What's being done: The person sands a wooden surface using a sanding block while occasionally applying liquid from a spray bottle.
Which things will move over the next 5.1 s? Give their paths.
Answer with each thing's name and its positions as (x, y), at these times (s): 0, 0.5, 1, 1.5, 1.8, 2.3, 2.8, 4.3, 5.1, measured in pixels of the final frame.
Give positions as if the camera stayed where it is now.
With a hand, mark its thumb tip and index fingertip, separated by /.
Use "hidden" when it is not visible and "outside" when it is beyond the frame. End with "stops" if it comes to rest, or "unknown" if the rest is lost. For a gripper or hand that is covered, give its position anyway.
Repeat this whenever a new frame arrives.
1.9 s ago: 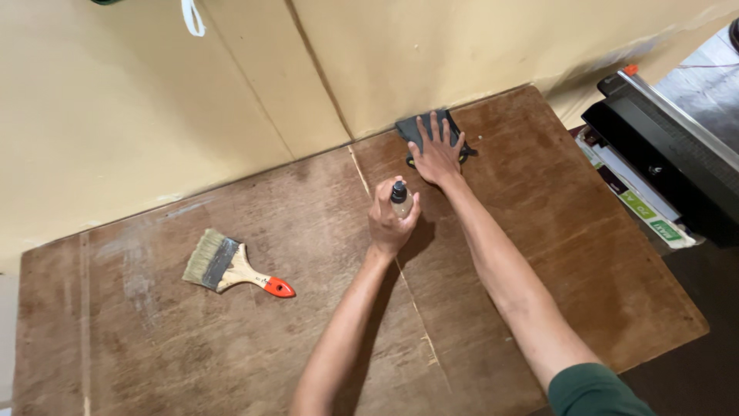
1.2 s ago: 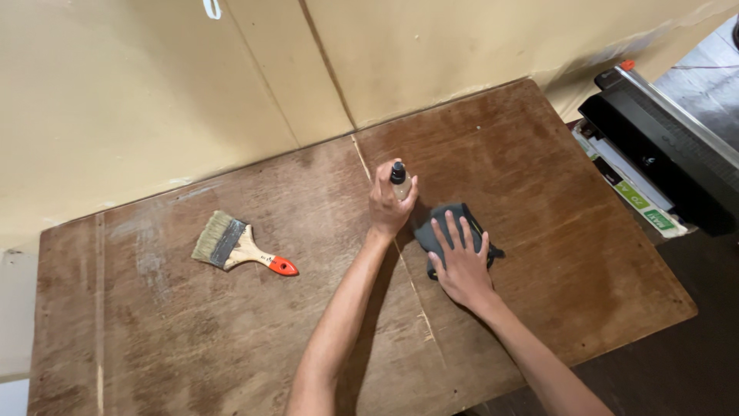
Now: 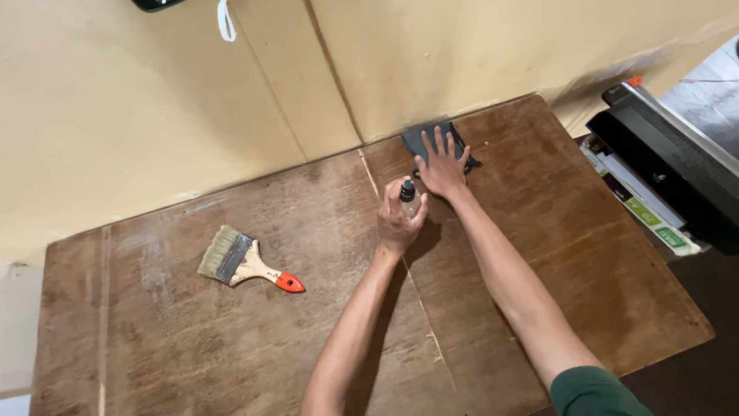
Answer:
dark gray cloth-like sanding pad: (436, 147) (485, 255) (477, 211) (466, 135) (467, 134) (451, 212) (433, 245) (452, 321) (436, 182)
clear spray bottle with black nozzle: (410, 200) (411, 202) (409, 204) (406, 206) (407, 205) (395, 211) (354, 228) (365, 234) (388, 213)
left hand: (426, 196)/(404, 178) (426, 199)/(404, 180) (424, 197)/(403, 179) (421, 198)/(401, 183) (423, 199)/(402, 182) (414, 203)/(389, 183) (362, 209)/(332, 195) (374, 216)/(347, 200) (404, 203)/(380, 186)
right hand: (418, 159)/(425, 132) (462, 273)/(470, 238) (455, 219)/(465, 189) (444, 141)/(459, 116) (445, 143)/(459, 117) (432, 233)/(437, 198) (410, 261)/(416, 225) (431, 341)/(431, 299) (414, 192)/(423, 161)

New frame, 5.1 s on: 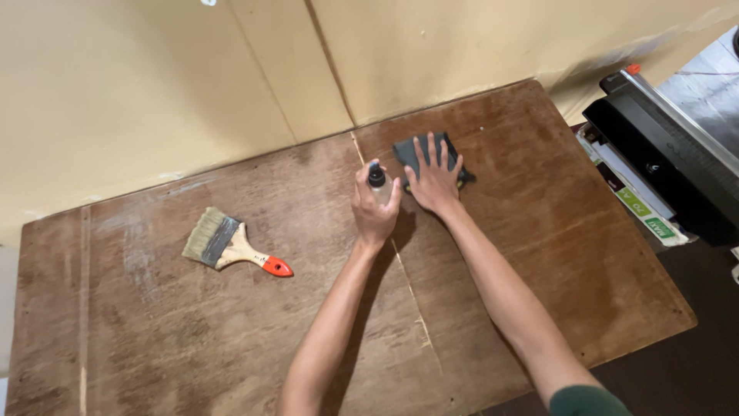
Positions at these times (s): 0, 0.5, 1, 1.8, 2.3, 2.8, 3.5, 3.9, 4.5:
dark gray cloth-like sanding pad: (430, 159) (425, 125) (460, 235) (474, 176) (478, 116) (480, 125) (493, 290) (514, 185) (531, 135)
clear spray bottle with black nozzle: (380, 188) (389, 190) (391, 187) (393, 186) (396, 181) stops
left hand: (397, 179)/(373, 160) (404, 183)/(381, 164) (405, 181)/(384, 163) (409, 180)/(387, 162) (410, 177)/(389, 159) (413, 177)/(389, 159) (410, 173)/(389, 154) stops
right hand: (407, 169)/(417, 138) (404, 135)/(416, 109) (434, 251)/(447, 215) (450, 180)/(468, 152) (455, 120)/(472, 94) (458, 130)/(474, 105) (464, 302)/(482, 264) (490, 187)/(511, 160) (504, 136)/(528, 113)

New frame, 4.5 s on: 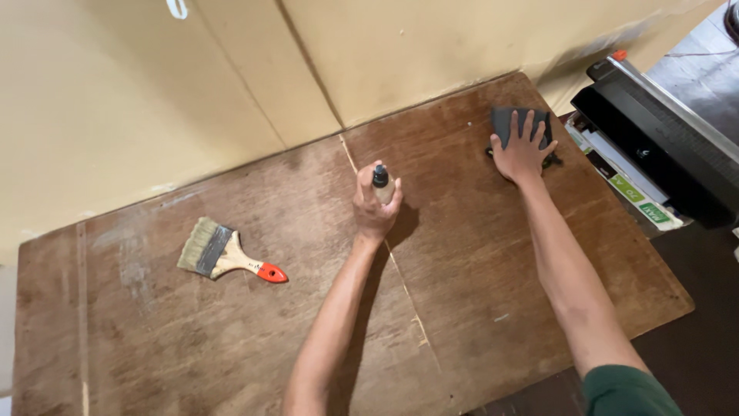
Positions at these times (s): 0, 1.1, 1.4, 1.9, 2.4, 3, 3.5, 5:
dark gray cloth-like sanding pad: (521, 134) (476, 225) (476, 228) (407, 222) (368, 149) (380, 194) (407, 242) (384, 138)
clear spray bottle with black nozzle: (383, 187) (350, 192) (350, 184) (311, 183) (320, 192) stops
left hand: (398, 180)/(375, 163) (371, 180)/(380, 154) (375, 170)/(377, 134) (327, 170)/(294, 154) (334, 179)/(305, 170) stops
right hand: (494, 136)/(516, 112) (450, 243)/(464, 205) (451, 245)/(464, 209) (389, 239)/(388, 204) (348, 163)/(353, 133) (362, 213)/(362, 180) (388, 258)/(390, 223) (369, 146)/(376, 122)

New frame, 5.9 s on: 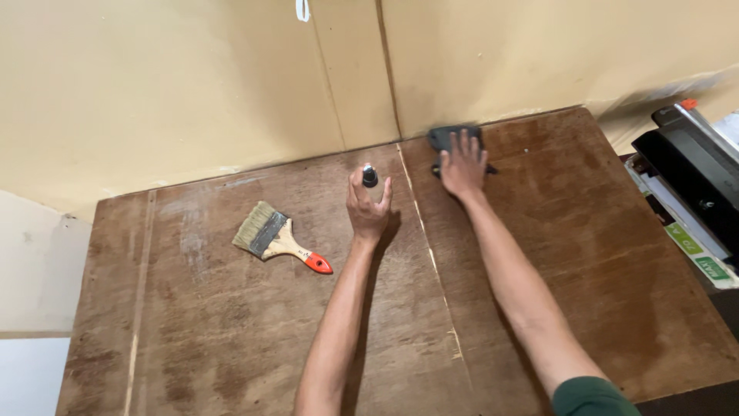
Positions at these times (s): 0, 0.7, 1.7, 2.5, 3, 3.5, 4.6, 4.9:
dark gray cloth-like sanding pad: (457, 150) (517, 182) (453, 220) (444, 149) (455, 217) (468, 288) (473, 142) (473, 154)
left hand: (388, 179)/(364, 165) (388, 180)/(364, 164) (451, 229)/(445, 202) (444, 161)/(437, 139) (454, 233)/(442, 205) (464, 307)/(455, 273) (467, 153)/(461, 129) (470, 169)/(463, 144)
right hand: (444, 152)/(455, 133) (499, 183)/(514, 164) (455, 227)/(458, 199) (447, 157)/(448, 133) (457, 234)/(456, 204) (467, 305)/(470, 270) (471, 148)/(472, 125) (474, 166)/(475, 141)

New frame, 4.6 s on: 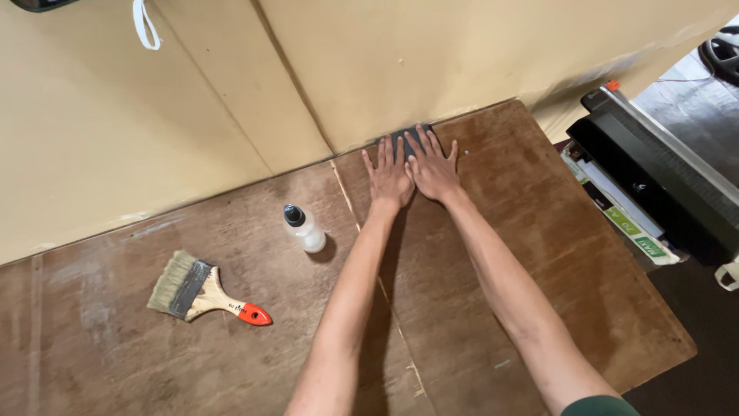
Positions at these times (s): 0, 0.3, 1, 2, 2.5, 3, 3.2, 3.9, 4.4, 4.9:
dark gray cloth-like sanding pad: (412, 150) (414, 164) (475, 315) (484, 149) (475, 144) (481, 221) (496, 296) (525, 223) (529, 161) (533, 178)
left hand: (409, 163)/(398, 137) (413, 181)/(402, 154) (473, 339)/(463, 299) (475, 162)/(471, 134) (472, 156)/(465, 131) (476, 240)/(467, 207) (489, 321)/(482, 281) (514, 237)/(513, 204) (519, 175)/(519, 147) (524, 190)/(521, 162)
right hand: (411, 158)/(409, 132) (416, 177)/(414, 151) (476, 337)/(479, 298) (480, 158)/(484, 133) (476, 153)/(479, 128) (479, 234)/(485, 202) (493, 316)/(502, 280) (520, 233)/(528, 206) (528, 170)/(534, 146) (531, 186)/(538, 163)

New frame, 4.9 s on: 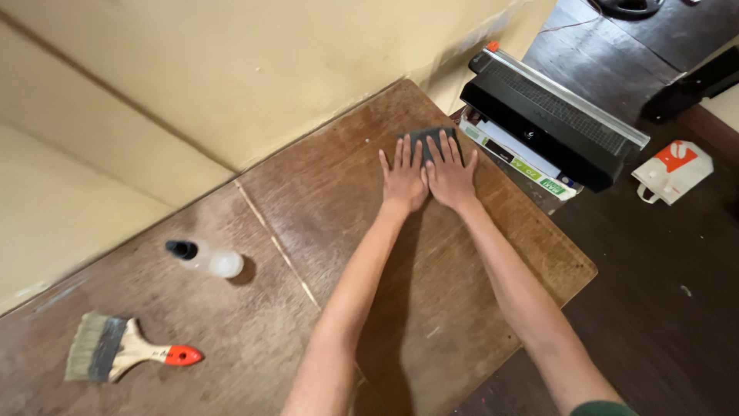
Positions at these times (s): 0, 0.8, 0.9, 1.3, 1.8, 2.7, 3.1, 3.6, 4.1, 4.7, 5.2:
dark gray cloth-like sanding pad: (430, 155) (412, 302) (411, 306) (404, 293) (374, 270) (399, 270) (470, 249) (471, 247) (473, 246) (499, 239) (476, 239)
clear spray bottle with black nozzle: (208, 259) (208, 259) (208, 259) (208, 259) (217, 264) (278, 272) (338, 236) (371, 203) (396, 198) (403, 214) (395, 232)
left hand: (424, 168)/(416, 142) (405, 333)/(394, 295) (397, 334)/(387, 298) (226, 303)/(156, 307) (232, 267)/(195, 256) (286, 275)/(268, 258) (351, 242)/(322, 202) (391, 200)/(409, 168) (422, 188)/(442, 168) (430, 209)/(456, 188) (419, 227)/(430, 187)
right hand: (430, 163)/(431, 139) (412, 316)/(414, 279) (410, 314)/(412, 278) (377, 307)/(402, 264) (352, 287)/(367, 241) (388, 286)/(384, 249) (459, 252)/(465, 226) (459, 251)/(467, 227) (460, 253)/(469, 228) (502, 245)/(503, 230) (479, 244)/(478, 229)

